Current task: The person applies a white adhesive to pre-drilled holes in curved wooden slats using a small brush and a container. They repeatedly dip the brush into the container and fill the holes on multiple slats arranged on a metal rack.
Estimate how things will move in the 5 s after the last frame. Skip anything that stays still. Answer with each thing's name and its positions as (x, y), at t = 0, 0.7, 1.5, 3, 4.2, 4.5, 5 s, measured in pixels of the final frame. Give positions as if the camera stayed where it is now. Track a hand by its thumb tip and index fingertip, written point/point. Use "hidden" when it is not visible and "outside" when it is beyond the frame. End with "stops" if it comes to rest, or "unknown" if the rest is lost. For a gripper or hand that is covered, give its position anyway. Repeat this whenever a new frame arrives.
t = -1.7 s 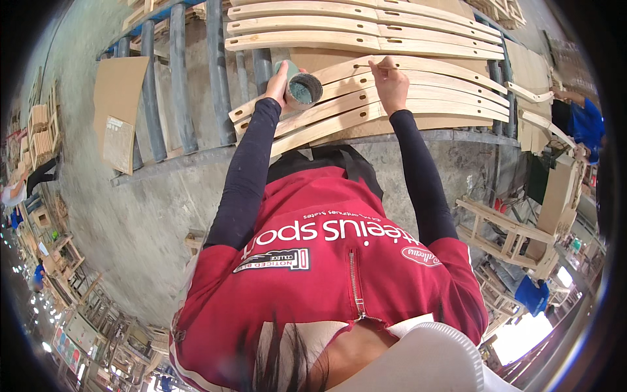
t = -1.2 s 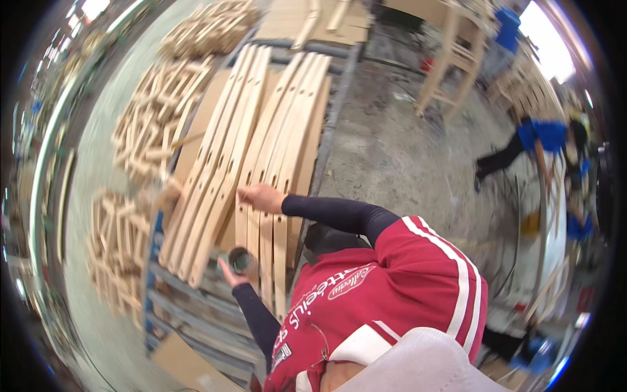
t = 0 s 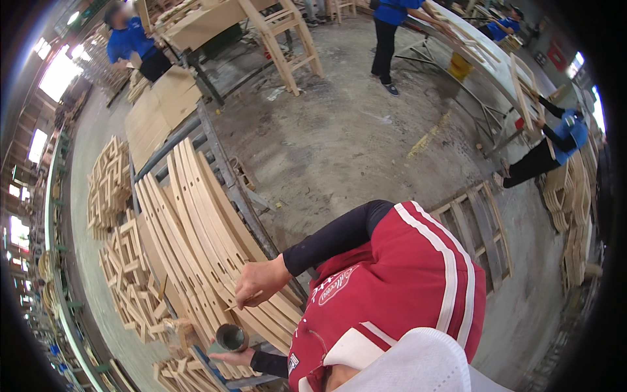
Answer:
green glue container with tape-roll rim: (229, 339) (252, 357) (267, 385) outside outside outside outside
thin wooden applicator stick: (236, 303) (165, 228) hidden outside outside outside outside
flat wooden spatula: (163, 290) (163, 290) (162, 286) outside outside outside outside
left hand: (207, 355)/(211, 337) (240, 380)/(238, 364) outside unknown
right hand: (248, 306)/(243, 308) (169, 241)/(170, 244) (167, 273)/(165, 272) (170, 390)/outside outside outside outside

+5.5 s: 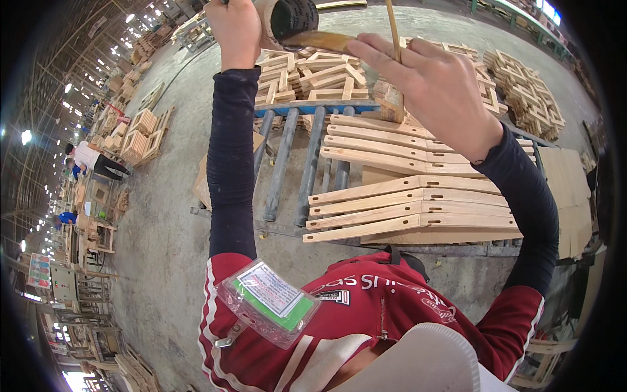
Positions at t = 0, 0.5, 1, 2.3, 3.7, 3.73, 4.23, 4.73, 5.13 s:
green glue container with tape-roll rim: (284, 19) (307, 35) (329, 42) (374, 64) (379, 94) (377, 96) hidden hidden hidden
thin wooden applicator stick: (397, 49) (416, 45) (432, 74) (425, 161) (474, 187) (473, 185) (456, 193) (440, 200) (432, 190)
flat wooden spatula: (333, 42) (353, 23) (376, 64) (395, 127) (484, 168) (482, 166) (395, 189) (358, 204) (377, 209)
left hand: outside outside outside (329, 25)/(364, 26) (358, 81)/(349, 80) (356, 83)/(347, 82) (394, 191)/(399, 195) (358, 200)/(365, 206) (379, 206)/(385, 213)
right hand: (408, 65)/(357, 40) (418, 53)/(388, 21) (422, 96)/(410, 75) (409, 141)/(393, 164) (486, 183)/(468, 185) (485, 181)/(467, 183) (395, 199)/(383, 211) (454, 196)/(438, 193) (433, 188)/(428, 185)

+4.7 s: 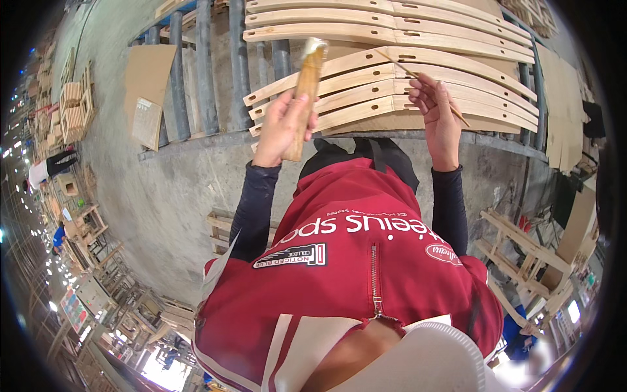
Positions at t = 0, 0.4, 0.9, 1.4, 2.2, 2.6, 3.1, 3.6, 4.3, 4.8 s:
thin wooden applicator stick: (422, 85) (412, 76) (409, 76) (406, 64) (412, 34) (410, 35) (408, 33) (390, 19) (395, 11) (401, 10)
flat wooden spatula: (305, 98) (332, 106) (332, 109) (335, 93) (315, 81) (315, 84) (312, 85) (306, 92) (317, 87) (320, 90)
left hand: (304, 94)/(317, 98) (334, 104)/(346, 108) (332, 108)/(344, 111) (335, 89)/(348, 93) (315, 76)/(326, 82) (315, 80)/(323, 88) (310, 82)/(321, 86) (305, 88)/(317, 93) (314, 84)/(330, 91) (314, 90)/(334, 92)
right hand: (443, 84)/(418, 75) (413, 74)/(406, 68) (406, 71)/(399, 69) (411, 57)/(400, 59) (411, 28)/(414, 35) (407, 28)/(411, 35) (401, 25)/(406, 31) (380, 19)/(391, 21) (400, 2)/(397, 4) (401, 0)/(400, 6)

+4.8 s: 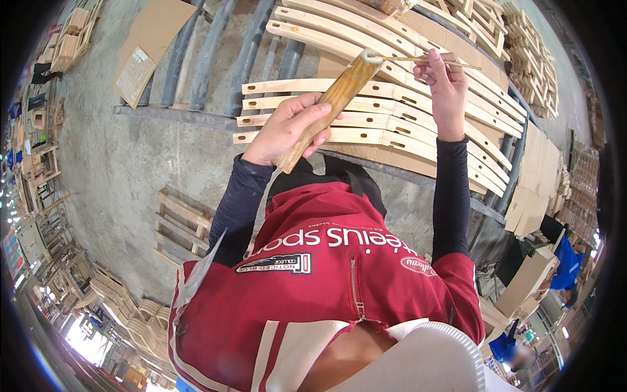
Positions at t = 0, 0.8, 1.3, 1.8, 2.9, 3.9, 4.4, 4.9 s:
thin wooden applicator stick: (429, 62) (438, 57) (426, 65) (426, 64) (410, 51) (422, 56) (433, 67) (449, 55)
flat wooden spatula: (331, 106) (339, 86) (325, 95) (326, 95) (316, 103) (332, 98) (337, 104) (344, 87)
left hand: (327, 105)/(341, 112) (341, 80)/(350, 88) (324, 90)/(332, 96) (325, 91)/(333, 97) (315, 99)/(323, 101) (329, 96)/(340, 106) (335, 103)/(347, 113) (342, 86)/(351, 93)
right hand: (435, 54)/(429, 57) (448, 52)/(442, 51) (425, 57)/(426, 65) (423, 56)/(425, 62) (402, 47)/(410, 53) (434, 52)/(428, 52) (437, 62)/(432, 65) (459, 49)/(454, 57)

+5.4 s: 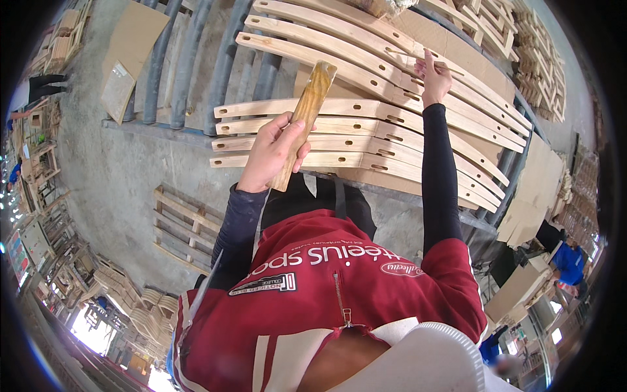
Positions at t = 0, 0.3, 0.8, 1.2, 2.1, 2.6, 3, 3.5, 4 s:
thin wooden applicator stick: (425, 61) (425, 61) (428, 57) (410, 40) (415, 39) (433, 78) (417, 126) (422, 153) (389, 159)
flat wooden spatula: (305, 122) (309, 117) (305, 116) (298, 120) (290, 126) (293, 129) (289, 152) (283, 144) (261, 139)
left hand: (302, 121)/(312, 125) (306, 117)/(316, 122) (303, 116)/(313, 122) (295, 120)/(307, 123) (287, 126)/(299, 126) (291, 131)/(305, 130) (277, 161)/(298, 163) (276, 165)/(295, 142) (264, 171)/(234, 121)
right hand: (427, 51)/(426, 61) (427, 51)/(426, 61) (421, 47)/(423, 55) (399, 38)/(407, 40) (406, 36)/(415, 41) (438, 73)/(434, 76) (417, 125)/(414, 116) (421, 166)/(430, 160) (396, 175)/(406, 168)

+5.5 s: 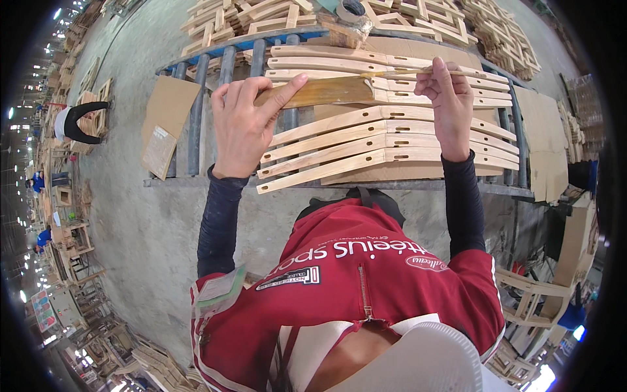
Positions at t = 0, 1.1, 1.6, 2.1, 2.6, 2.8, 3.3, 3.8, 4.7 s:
thin wooden applicator stick: (423, 72) (435, 77) (434, 88) (418, 97) (432, 84) (423, 64) (395, 53) (386, 49) (379, 45)
flat wooden spatula: (312, 93) (322, 105) (321, 100) (322, 98) (330, 95) (327, 89) (306, 112) (312, 120) (308, 123)
left hand: (271, 103)/(305, 77) (309, 126)/(314, 126) (310, 123)/(315, 125) (309, 125)/(312, 127) (313, 124)/(311, 124) (313, 109)/(316, 115) (308, 122)/(312, 130) (313, 130)/(318, 138) (309, 134)/(314, 142)
right hand: (438, 64)/(429, 69) (453, 72)/(441, 75) (445, 90)/(445, 87) (437, 98)/(439, 100) (443, 84)/(445, 87) (431, 65)/(432, 67) (391, 53)/(393, 52) (383, 49)/(386, 47) (377, 45)/(384, 46)

